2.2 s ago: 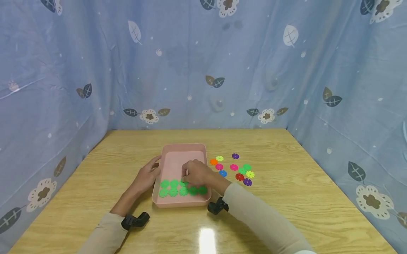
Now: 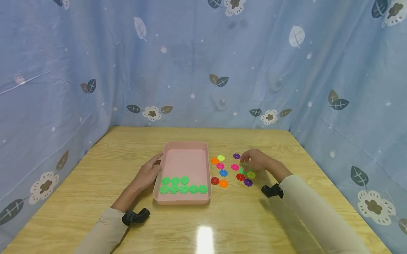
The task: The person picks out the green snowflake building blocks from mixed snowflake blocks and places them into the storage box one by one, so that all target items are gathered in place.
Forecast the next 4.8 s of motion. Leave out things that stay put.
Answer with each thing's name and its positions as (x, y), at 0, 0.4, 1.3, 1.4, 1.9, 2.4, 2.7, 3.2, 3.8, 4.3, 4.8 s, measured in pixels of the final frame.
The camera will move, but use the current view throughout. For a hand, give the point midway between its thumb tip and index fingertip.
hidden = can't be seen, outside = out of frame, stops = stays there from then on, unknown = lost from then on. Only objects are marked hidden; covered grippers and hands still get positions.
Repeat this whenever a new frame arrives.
green snowflake block: hidden (247, 167) (244, 166) (244, 166) (243, 166) (241, 164) (235, 161) (218, 158) (203, 164) (197, 173) (195, 179)
right hand: (243, 169) (243, 172) (243, 170) (243, 170) (244, 169) (244, 164) (237, 161) (220, 158) (205, 164) (199, 172) (196, 177)

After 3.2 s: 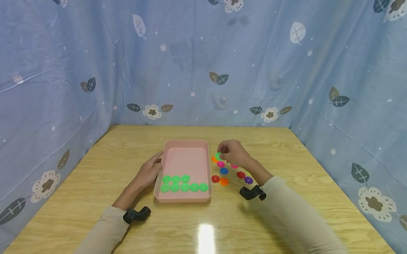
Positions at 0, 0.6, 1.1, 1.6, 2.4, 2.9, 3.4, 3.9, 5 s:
green snowflake block: (219, 156) (203, 163) (197, 171) (195, 177) stops
right hand: (220, 156) (205, 162) (199, 170) (197, 175) (196, 178) (197, 173) (206, 163) (216, 158) (242, 165)

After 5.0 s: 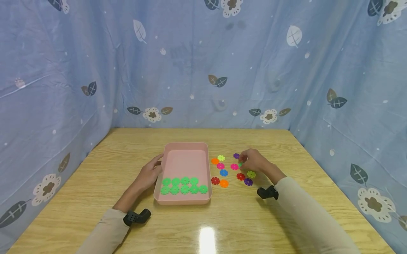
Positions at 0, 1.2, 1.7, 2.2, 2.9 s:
green snowflake block: (241, 166) (235, 162) (218, 165) (209, 167) (202, 177)
right hand: (241, 167) (236, 161) (219, 163) (210, 166) (203, 175)

